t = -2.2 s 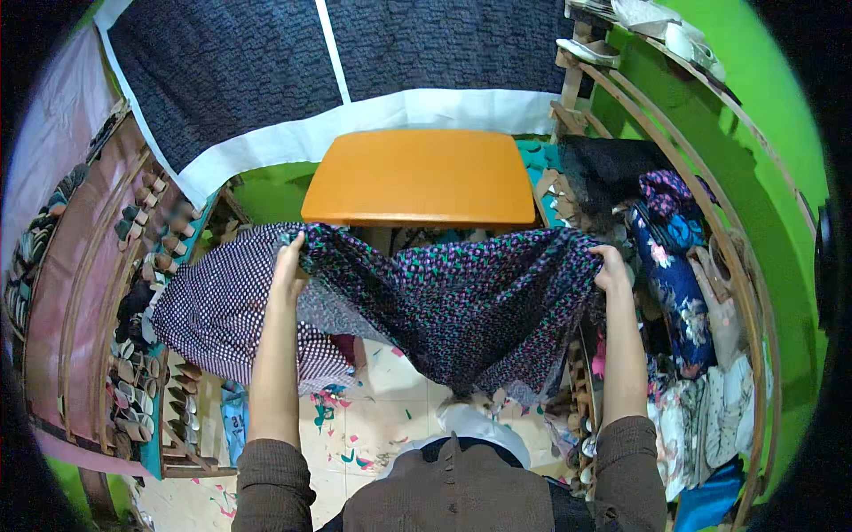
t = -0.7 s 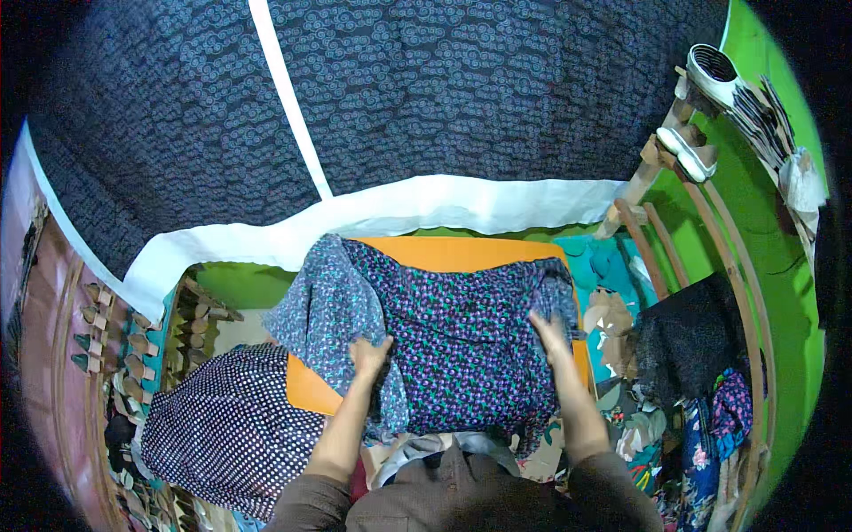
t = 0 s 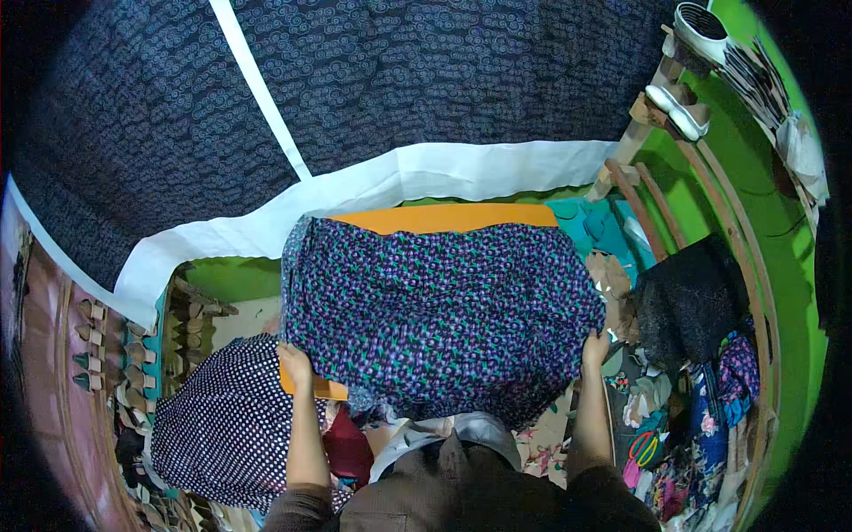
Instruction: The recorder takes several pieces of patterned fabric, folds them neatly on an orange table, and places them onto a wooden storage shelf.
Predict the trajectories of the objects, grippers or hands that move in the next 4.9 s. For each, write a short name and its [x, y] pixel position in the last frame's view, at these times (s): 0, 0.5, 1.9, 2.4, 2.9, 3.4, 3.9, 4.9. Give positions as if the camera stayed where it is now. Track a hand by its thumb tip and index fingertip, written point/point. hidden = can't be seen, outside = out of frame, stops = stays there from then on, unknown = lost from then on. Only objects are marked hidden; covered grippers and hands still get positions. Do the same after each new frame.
purple and green floral fabric: [442, 319] [432, 327] [416, 315] [438, 356] [447, 459] [528, 511] [494, 500] [473, 500]
left hand: [289, 338]/[289, 342] [273, 344]/[272, 345] [357, 263]/[353, 260] [363, 295]/[357, 291] [413, 466]/[418, 463] [419, 522]/[415, 512] [338, 477]/[323, 473] [438, 471]/[445, 460]
right hand: [589, 324]/[596, 323] [593, 329]/[598, 319] [457, 278]/[452, 262] [533, 312]/[540, 293] [492, 432]/[492, 420] [653, 418]/[652, 400] [648, 411]/[653, 396] [551, 445]/[550, 424]

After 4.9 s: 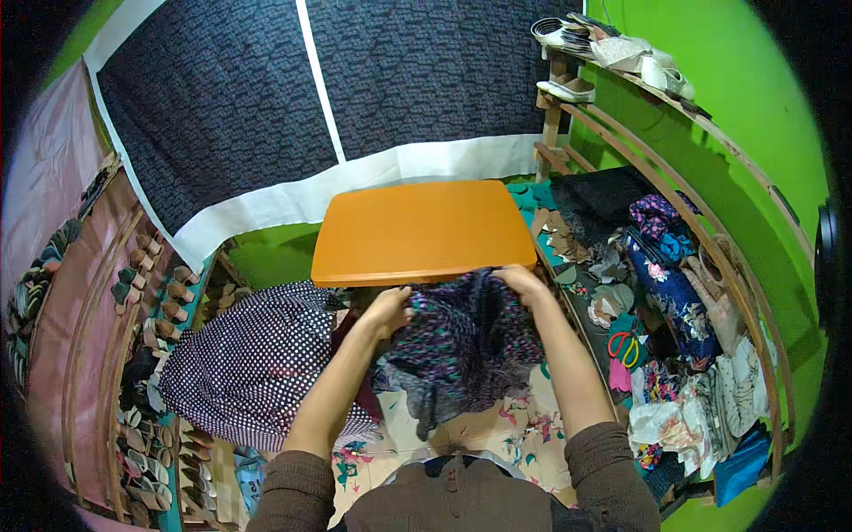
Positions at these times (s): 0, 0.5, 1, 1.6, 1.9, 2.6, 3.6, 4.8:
purple and green floral fabric: [459, 343] [448, 344] [442, 346] [504, 336] [489, 317] [447, 314] [417, 190] [431, 231]
left hand: [427, 284]/[434, 287] [422, 300]/[434, 295] [428, 329]/[424, 304] [475, 385]/[470, 370] [425, 306]/[424, 299] [368, 245]/[371, 227] [329, 159]/[328, 149] [386, 260]/[374, 250]
right hand: [513, 273]/[514, 268] [446, 305]/[440, 289] [464, 299]/[455, 298] [501, 277]/[495, 274] [541, 272]/[533, 260] [519, 291]/[512, 280] [476, 133]/[472, 124] [476, 231]/[479, 220]

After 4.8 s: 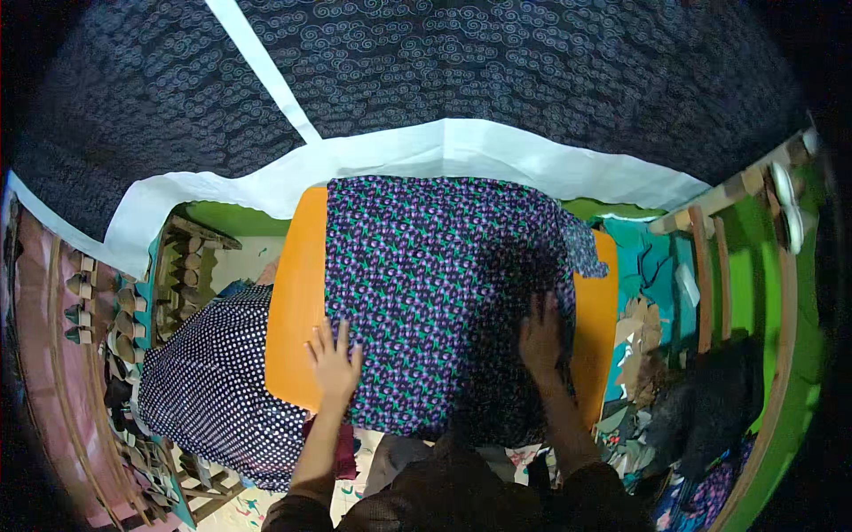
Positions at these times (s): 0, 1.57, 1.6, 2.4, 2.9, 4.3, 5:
purple and green floral fabric: [446, 306] [461, 324] [456, 322] [453, 344] [470, 383] [455, 344] [458, 281]
left hand: [364, 348]/[348, 324] [383, 410]/[341, 400] [380, 409]/[337, 399] [403, 454]/[394, 441] [437, 508]/[428, 475] [343, 327]/[339, 305] [428, 339]/[406, 313]
right hand: [518, 321]/[529, 298] [550, 414]/[573, 402] [544, 413]/[567, 402] [507, 439]/[512, 429] [430, 482]/[438, 461] [513, 264]/[539, 217] [487, 372]/[471, 361]

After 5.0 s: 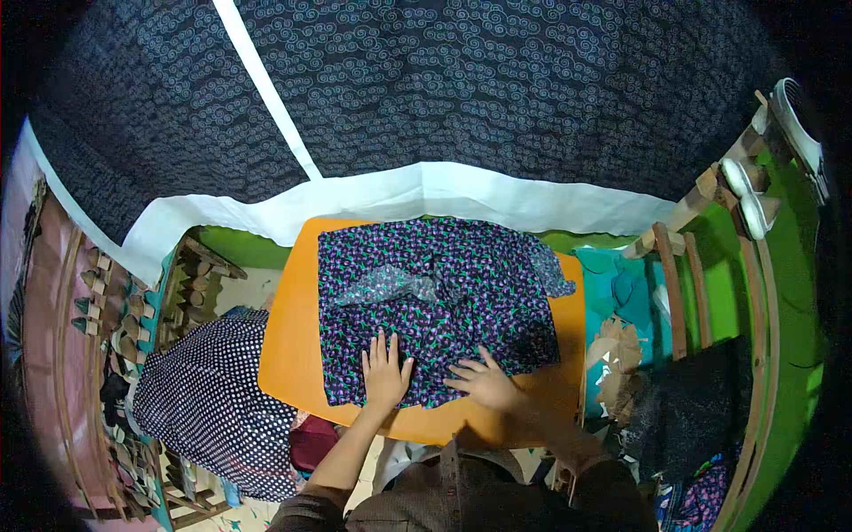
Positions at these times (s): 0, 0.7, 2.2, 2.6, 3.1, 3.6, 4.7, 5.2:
purple and green floral fabric: [437, 309] [434, 313] [424, 313] [422, 316] [431, 322] [455, 311] [432, 320] [423, 320]
left hand: [408, 359]/[390, 335] [373, 288]/[367, 280] [339, 391]/[339, 368] [381, 399]/[375, 364] [491, 274]/[492, 261] [505, 233]/[496, 232] [408, 379]/[402, 354] [338, 402]/[339, 373]
right hand: [462, 391]/[447, 381] [488, 283]/[506, 262] [541, 373]/[533, 363] [519, 376]/[525, 359] [510, 340]/[541, 318] [521, 347]/[527, 339] [443, 365]/[448, 343] [513, 398]/[502, 372]

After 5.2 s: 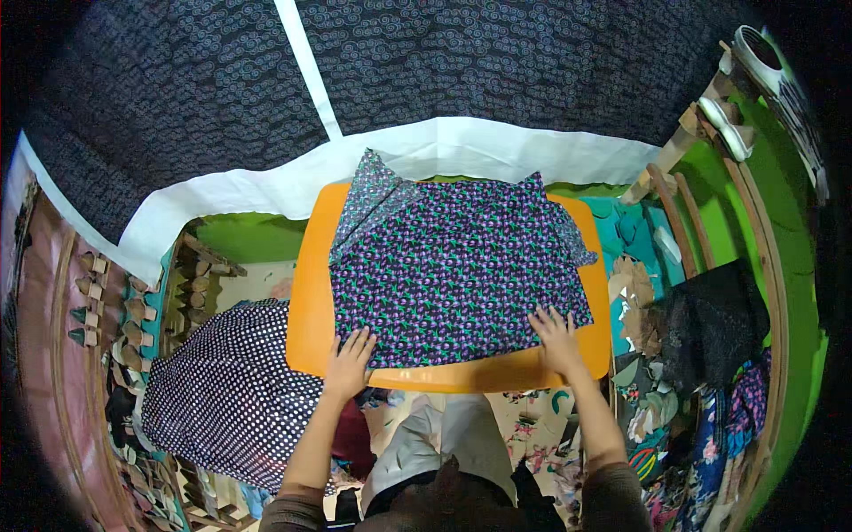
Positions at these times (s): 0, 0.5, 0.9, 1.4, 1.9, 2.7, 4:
purple and green floral fabric: [453, 271] [451, 309] [446, 277] [451, 283] [457, 287] [443, 288] [431, 297]
left hand: [373, 370]/[373, 337] [349, 375]/[339, 363] [342, 251]/[331, 244] [430, 293]/[420, 267] [514, 322]/[510, 288] [521, 332]/[532, 306] [478, 353]/[494, 331]
right hand: [547, 341]/[534, 316] [580, 332]/[573, 324] [552, 227]/[543, 218] [483, 271]/[485, 251] [555, 269]/[558, 254] [533, 287]/[531, 287] [521, 289]/[512, 264]

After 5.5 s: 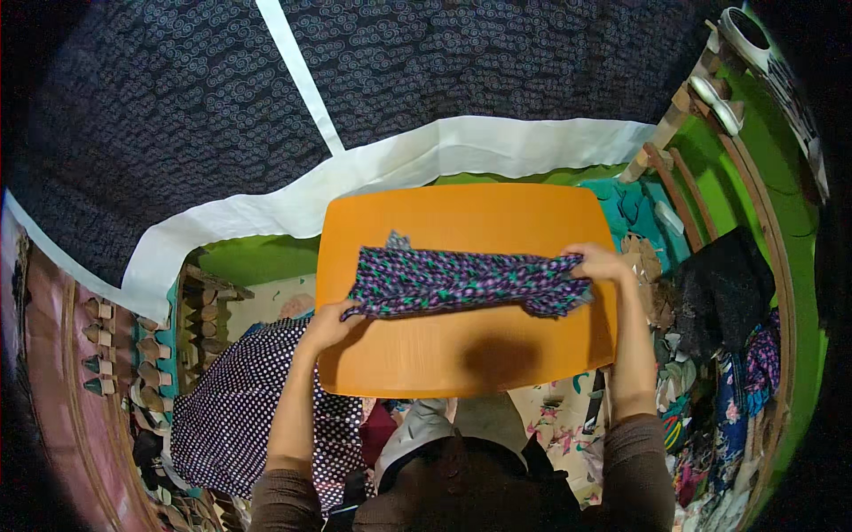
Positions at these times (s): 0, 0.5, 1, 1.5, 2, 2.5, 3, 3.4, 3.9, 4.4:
purple and green floral fabric: [466, 282] [472, 295] [477, 298] [495, 284] [494, 292] [522, 282] [523, 248] [517, 254] stops
left hand: [356, 319]/[353, 307] [375, 301]/[371, 300] [432, 326]/[421, 298] [407, 338]/[404, 319] [406, 352]/[435, 342] [451, 352]/[462, 319] [495, 234]/[480, 208] [537, 327]/[543, 290] [537, 324]/[551, 300] [470, 251]/[442, 245]
right hand: [569, 279]/[554, 257] [549, 211]/[554, 197] [495, 297]/[496, 271] [511, 316]/[500, 298] [510, 400]/[491, 368] [560, 345]/[554, 323] [577, 221]/[595, 211] [552, 280]/[565, 262] [548, 271]/[534, 273] [545, 282]/[552, 270]

